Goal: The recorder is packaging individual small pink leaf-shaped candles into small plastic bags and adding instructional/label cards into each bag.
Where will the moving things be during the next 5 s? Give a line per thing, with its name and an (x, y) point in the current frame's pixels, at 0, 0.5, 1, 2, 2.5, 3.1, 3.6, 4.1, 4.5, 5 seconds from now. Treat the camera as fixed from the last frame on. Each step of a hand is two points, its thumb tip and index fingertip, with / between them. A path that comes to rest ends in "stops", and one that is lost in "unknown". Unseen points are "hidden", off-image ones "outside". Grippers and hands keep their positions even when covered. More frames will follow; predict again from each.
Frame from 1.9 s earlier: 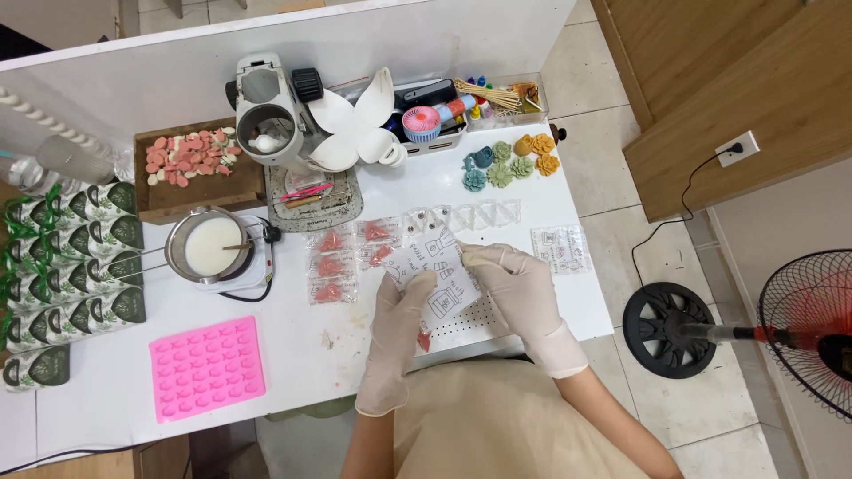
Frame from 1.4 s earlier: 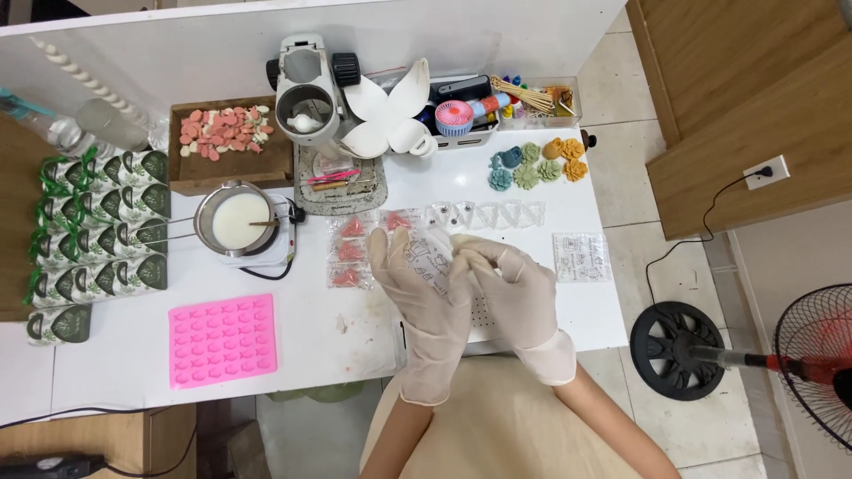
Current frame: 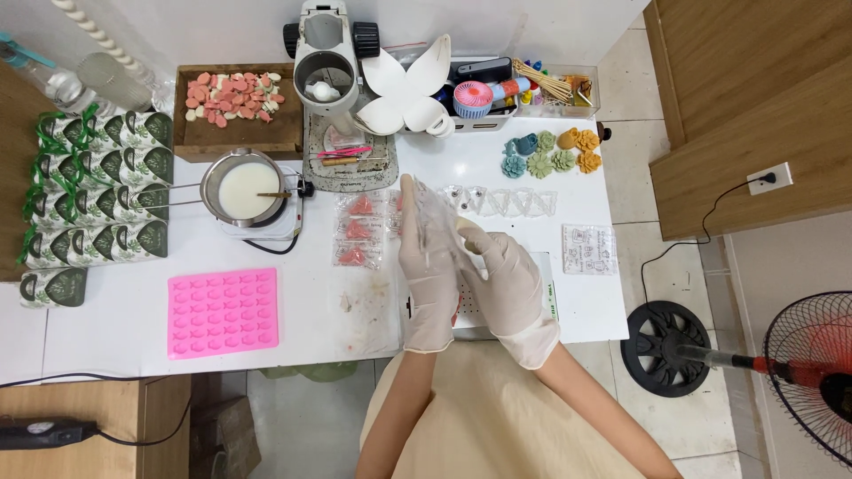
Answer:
small printed clear plastic bag: (438, 220) (446, 228) (452, 230) (398, 234) (398, 228) (414, 230) (442, 238) (435, 281) (442, 279) (470, 276)
small pink leaf-shaped candle: (455, 310) (455, 310) (455, 310) (455, 310) (454, 298) (463, 264) (461, 247) (445, 272) (438, 271) (458, 270)
left hand: (439, 213)/(408, 181) (449, 223)/(410, 178) (452, 252)/(442, 187) (365, 214)/(382, 192) (352, 217)/(380, 184) (371, 235)/(386, 174) (414, 237)/(418, 186) (404, 252)/(404, 234) (424, 260)/(434, 260) (450, 254)/(453, 221)
right hand: (465, 269)/(465, 232) (467, 241)/(476, 211) (475, 218)/(480, 212) (481, 299)/(475, 255) (448, 321)/(443, 281) (442, 284)/(469, 244) (469, 266)/(481, 250) (457, 282)/(458, 273) (459, 286)/(449, 276) (528, 265)/(528, 247)

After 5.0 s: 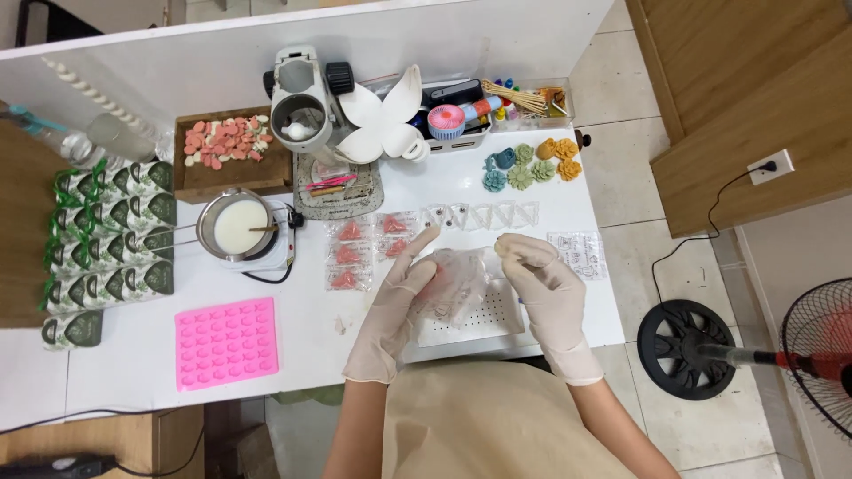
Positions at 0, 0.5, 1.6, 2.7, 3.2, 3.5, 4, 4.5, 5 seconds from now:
small printed clear plastic bag: (455, 285) (481, 280) (549, 279) (526, 304) (448, 308) (422, 295) (392, 258) (383, 271) (374, 274)
small pink leaf-shaped candle: (434, 281) hidden hidden hidden (449, 309) (427, 296) (390, 259) (381, 274) (372, 277)
left hand: (432, 266)/(435, 234) (433, 261)/(492, 262) (507, 277)/(517, 266) (536, 331)/(515, 288) (462, 324)/(451, 316) (434, 310)/(423, 303) (387, 308)/(380, 307) (383, 310)/(385, 310) (379, 285)/(383, 288)
right hand: (508, 269)/(506, 252) (524, 269)/(523, 265) (552, 246)/(544, 245) (531, 301)/(513, 290) (471, 296)/(454, 277) (447, 299)/(435, 292) (397, 253)/(395, 250) (385, 269)/(393, 263) (378, 273)/(389, 260)

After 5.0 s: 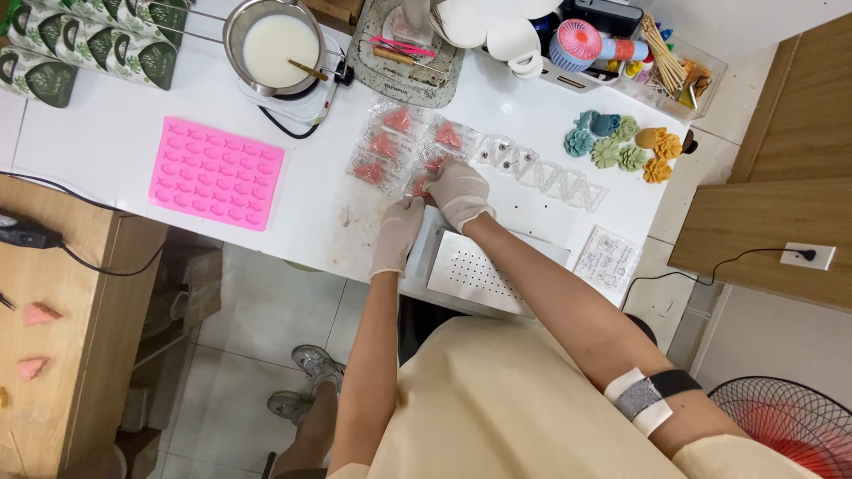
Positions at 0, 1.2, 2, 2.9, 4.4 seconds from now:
stack of printed plastic bags: (606, 259) (606, 259) (594, 260) (620, 246) (526, 264)
left hand: (419, 198)/(419, 200) (401, 251)/(402, 243) (432, 257)/(427, 245) (558, 278)/(520, 235) (490, 271)/(505, 254)
right hand: (423, 184)/(439, 176) (606, 269)/(631, 273) (612, 266)/(631, 276) (622, 258)/(622, 247) (543, 281)/(544, 260)

